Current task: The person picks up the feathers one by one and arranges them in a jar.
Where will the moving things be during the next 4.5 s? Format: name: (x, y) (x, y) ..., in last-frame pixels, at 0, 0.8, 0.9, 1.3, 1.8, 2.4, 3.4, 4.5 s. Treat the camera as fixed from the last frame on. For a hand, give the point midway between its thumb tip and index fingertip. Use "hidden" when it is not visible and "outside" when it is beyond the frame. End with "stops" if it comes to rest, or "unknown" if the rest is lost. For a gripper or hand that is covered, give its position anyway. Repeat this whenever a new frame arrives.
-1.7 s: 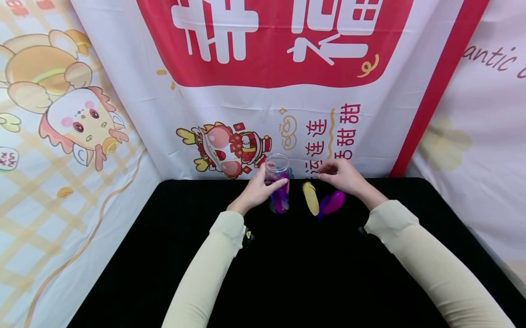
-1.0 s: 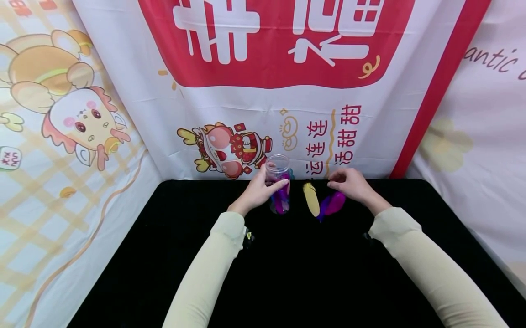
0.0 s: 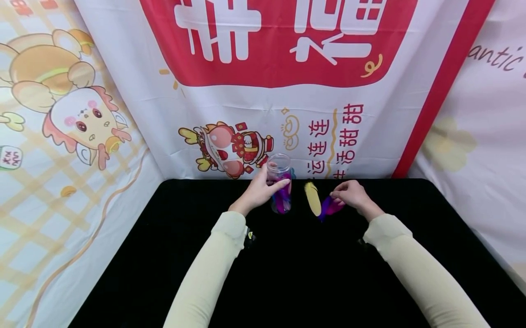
dark violet feather: (325, 207) (324, 209) (324, 208) (324, 208) (328, 206) (330, 200) (323, 183) (315, 166)
right hand: (327, 194) (322, 199) (321, 199) (322, 199) (326, 196) (329, 191) (321, 176) (316, 159)

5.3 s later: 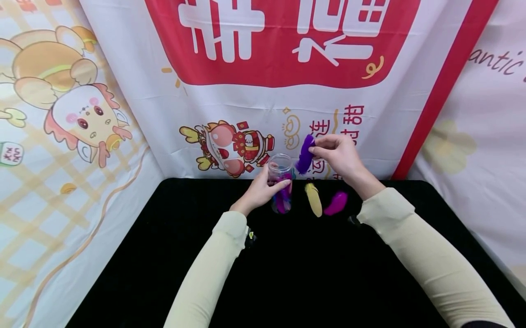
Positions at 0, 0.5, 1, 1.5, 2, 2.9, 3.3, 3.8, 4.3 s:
dark violet feather: (306, 154) (298, 147) (291, 140) (285, 148) (282, 159) hidden hidden hidden hidden
right hand: (306, 147) (298, 140) (290, 134) (285, 141) (280, 151) (282, 153) (287, 154) (299, 158) (311, 164)

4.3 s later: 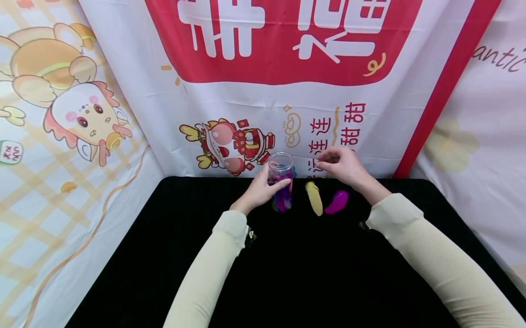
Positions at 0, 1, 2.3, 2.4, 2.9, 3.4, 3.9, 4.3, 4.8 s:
right hand: (312, 163) (331, 174) (341, 188) (341, 189) (337, 191) (334, 193) (331, 196) (330, 192) (327, 184)

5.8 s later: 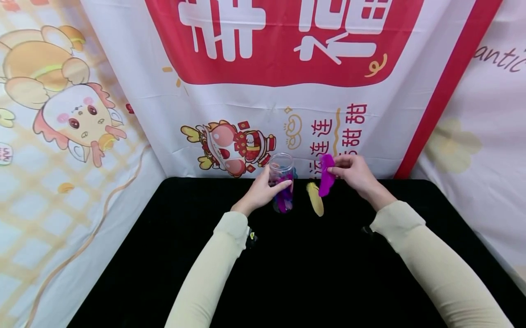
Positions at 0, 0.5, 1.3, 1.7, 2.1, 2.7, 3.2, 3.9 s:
magenta feather: (327, 175) (323, 169) (316, 160) (314, 157) (307, 150) (295, 139) (290, 147) (285, 156)
right hand: (323, 168) (321, 161) (315, 152) (312, 149) (306, 141) (294, 131) (287, 139) (282, 145)

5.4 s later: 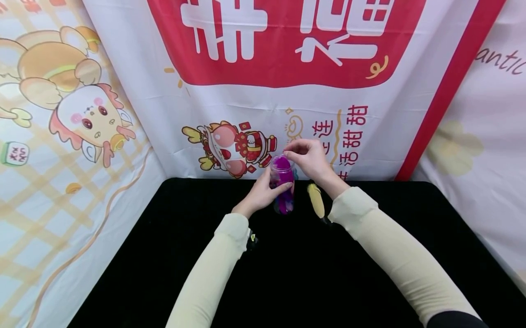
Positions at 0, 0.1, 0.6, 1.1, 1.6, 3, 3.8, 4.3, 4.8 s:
right hand: (280, 151) (281, 152) (287, 152) (297, 156) (307, 166) (313, 187) (308, 185) (309, 180) (311, 174)

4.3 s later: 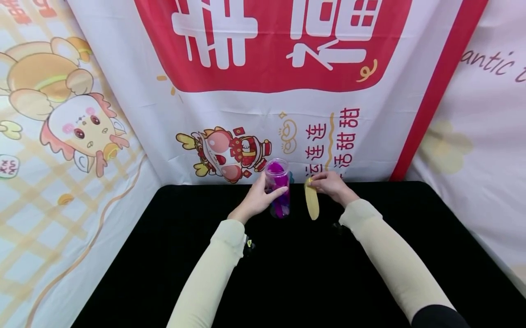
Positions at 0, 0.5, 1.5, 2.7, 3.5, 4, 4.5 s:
yellow feather: (311, 200) (310, 194) (312, 174) (287, 144) (282, 161) (279, 174) (271, 182)
right hand: (304, 183) (306, 177) (306, 156) (287, 124) (278, 144) (276, 159) (276, 160)

